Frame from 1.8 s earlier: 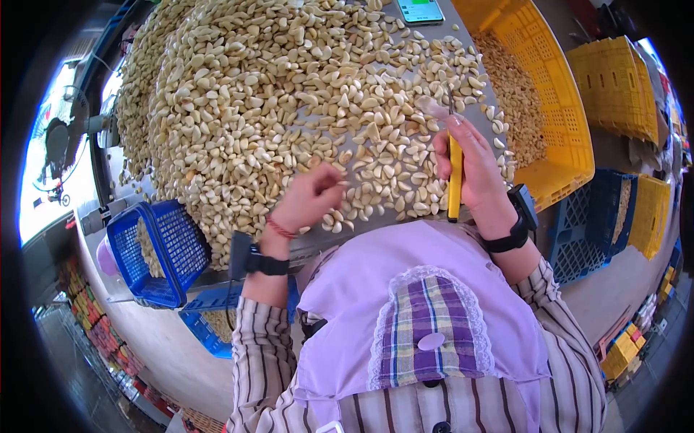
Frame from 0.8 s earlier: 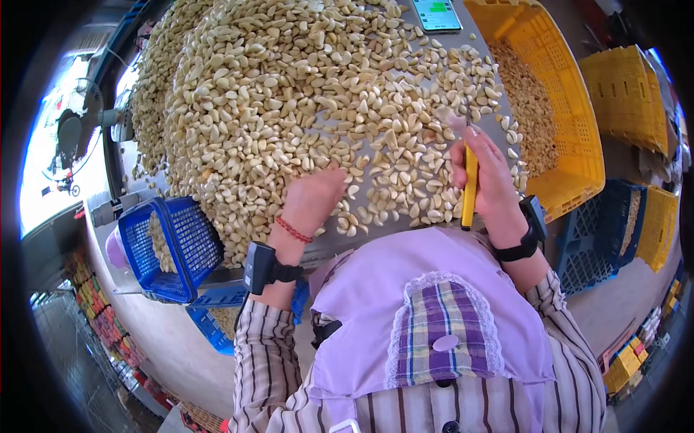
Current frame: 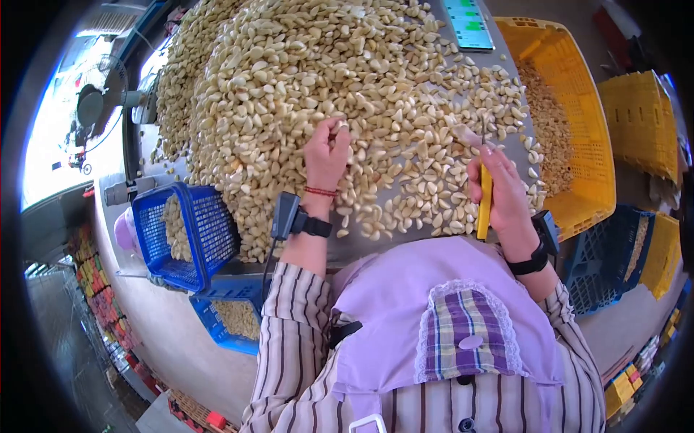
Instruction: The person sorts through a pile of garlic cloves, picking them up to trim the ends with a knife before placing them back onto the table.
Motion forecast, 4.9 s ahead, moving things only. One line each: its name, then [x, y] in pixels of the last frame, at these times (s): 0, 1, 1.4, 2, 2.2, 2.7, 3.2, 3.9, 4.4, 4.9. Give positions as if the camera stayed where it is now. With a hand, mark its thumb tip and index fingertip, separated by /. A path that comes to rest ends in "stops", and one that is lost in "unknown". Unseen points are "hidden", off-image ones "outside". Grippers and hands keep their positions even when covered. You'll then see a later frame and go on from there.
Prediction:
handful of garlic cloves: [337, 129] [323, 161] [310, 131] [297, 135] [292, 136] hidden hidden [328, 158] [336, 169] [134, 247]
left hand: [338, 128]/[336, 121] [334, 155]/[338, 159] [323, 120]/[317, 120] [325, 117]/[316, 109] [281, 121]/[293, 115] [312, 129]/[309, 123] [327, 128]/[319, 125] [318, 147]/[338, 135] [321, 146]/[335, 132] [120, 244]/[119, 235]

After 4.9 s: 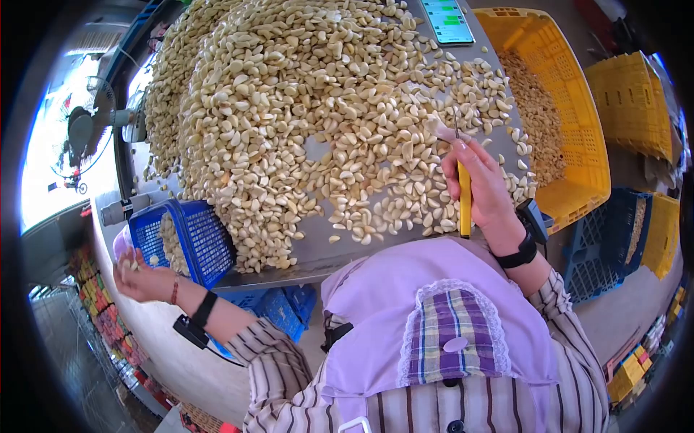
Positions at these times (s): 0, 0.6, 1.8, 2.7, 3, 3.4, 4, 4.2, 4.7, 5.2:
yellow utility knife: [464, 176] [470, 180] [468, 180] [467, 178] [463, 179] [436, 182] [452, 177] [461, 175] stops
handful of garlic cloves: hidden hidden [300, 173] [347, 139] [359, 132] [381, 159] [337, 136] [322, 128] [334, 108] hidden
left hand: [119, 265]/[118, 256] [300, 162]/[299, 156] [296, 158]/[301, 156] [332, 146]/[319, 139] [357, 133]/[355, 124] [373, 160]/[373, 162] [347, 119]/[342, 113] [316, 104]/[324, 111] [348, 90]/[359, 93] [365, 93]/[361, 84]
right hand: [459, 143]/[444, 141] [467, 147]/[452, 143] [466, 145]/[452, 147] [464, 144]/[451, 148] [460, 145]/[447, 148] [422, 181]/[414, 145] [447, 157]/[435, 139] [457, 152]/[445, 135] [458, 149]/[444, 142] [456, 148]/[443, 147]

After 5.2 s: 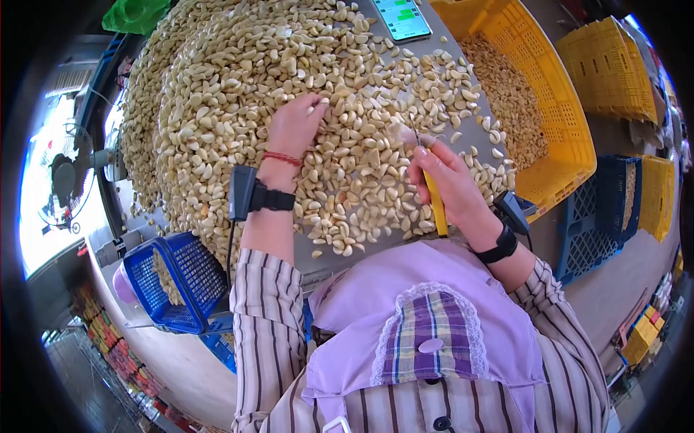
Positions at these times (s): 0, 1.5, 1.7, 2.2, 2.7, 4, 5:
yellow utility knife: [428, 178] [425, 177] [415, 182] [401, 205] [428, 193] [434, 182] [435, 177]
handful of garlic cloves: hidden [351, 118] [364, 146] [352, 192] [307, 219] hidden hidden
left hand: [323, 106]/[319, 97] [345, 120]/[345, 118] [361, 152]/[358, 148] [360, 203]/[356, 194] [304, 220]/[302, 218] [342, 140]/[338, 128] [323, 139]/[322, 138]
right hand: [419, 152]/[407, 151] [415, 158]/[404, 145] [403, 175]/[393, 142] [384, 217]/[368, 178] [414, 174]/[393, 155] [424, 148]/[412, 155] [425, 144]/[414, 149]

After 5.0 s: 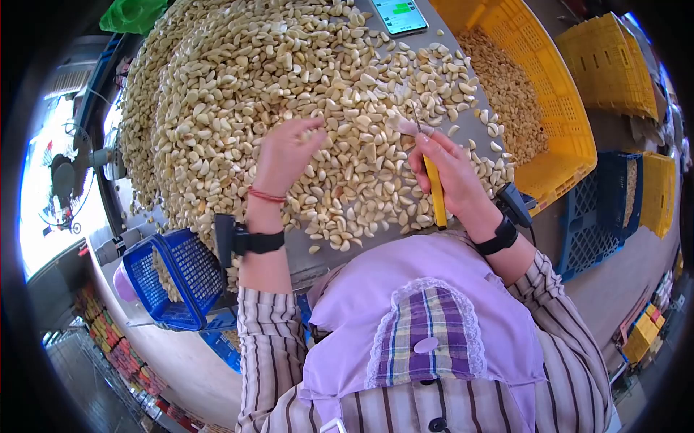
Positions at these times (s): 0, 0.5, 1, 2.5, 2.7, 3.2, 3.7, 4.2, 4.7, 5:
yellow utility knife: [432, 170] [433, 170] [434, 171] [391, 198] [394, 207] [395, 200] [413, 188] [419, 172] stops
handful of garlic cloves: hidden hidden hidden [338, 190] [343, 190] [330, 190] [276, 214] hidden hidden hidden
handful of garlic cloves: hidden hidden hidden hidden hidden hidden hidden hidden [263, 188] [313, 160]
left hand: [319, 133]/[318, 131] [347, 148]/[341, 141] [345, 128]/[338, 119] [332, 178]/[340, 179] [343, 180]/[353, 178] [346, 187]/[343, 181] [290, 208]/[286, 201] [159, 248]/[140, 251] [268, 173]/[268, 163] [319, 169]/[312, 159]
right hand: [421, 136]/[410, 142] [424, 136]/[413, 144] [423, 136]/[414, 145] [372, 214]/[363, 150] [376, 225]/[360, 165] [376, 218]/[365, 158] [392, 170]/[384, 139] [407, 144]/[394, 129] [415, 143]/[404, 131] [410, 146]/[398, 136]

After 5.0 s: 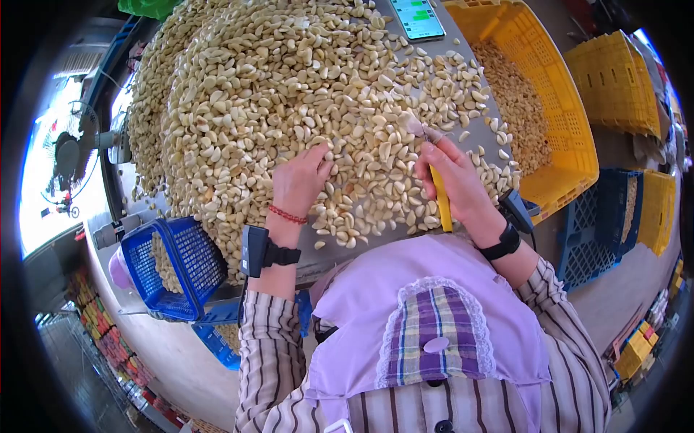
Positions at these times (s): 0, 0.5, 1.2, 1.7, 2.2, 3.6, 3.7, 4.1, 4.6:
handful of garlic cloves: [327, 155] hidden hidden hidden [327, 143] [254, 153] [250, 148] [273, 161] [298, 175]
left hand: [332, 164]/[326, 153] [336, 153]/[324, 151] [298, 130]/[294, 132] [327, 161]/[326, 154] [319, 147]/[323, 145] [243, 142]/[252, 138] [242, 132]/[251, 131] [309, 172]/[306, 163] [298, 182]/[298, 170]
right hand: [426, 146]/[414, 136] [426, 145]/[414, 140] [431, 142]/[419, 141] [429, 143]/[418, 141] [428, 151]/[418, 142] [415, 154]/[406, 142] [413, 155]/[405, 143] [417, 151]/[407, 142] [418, 151]/[409, 143]

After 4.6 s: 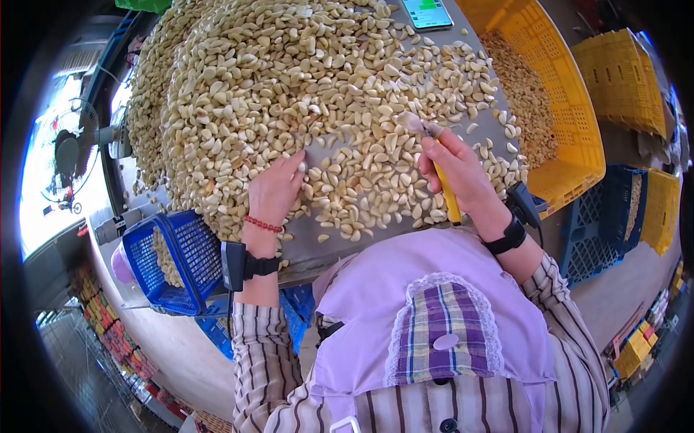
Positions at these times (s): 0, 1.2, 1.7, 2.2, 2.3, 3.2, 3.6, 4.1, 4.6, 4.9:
yellow utility knife: [440, 172] [443, 175] [440, 175] [437, 173] [435, 174] [447, 171] [488, 158] stops
handful of garlic cloves: [301, 167] [330, 191] [215, 225] [130, 256] [137, 255] hidden hidden hidden hidden hidden
left hand: [301, 174]/[301, 162] [332, 196]/[324, 188] [333, 187]/[334, 176] [136, 257]/[134, 251] [134, 256]/[129, 260] [289, 161]/[286, 160] [382, 147]/[376, 138] [407, 131]/[409, 116] [390, 160]/[390, 154] [417, 120]/[413, 115]
right hand: [427, 142]/[416, 134] [427, 142]/[417, 137] [425, 142]/[413, 139] [420, 141]/[411, 137] [418, 143]/[409, 137] [436, 136]/[425, 135] [497, 117]/[479, 106] [496, 120]/[479, 118] [490, 123]/[477, 123] [490, 121]/[477, 123]

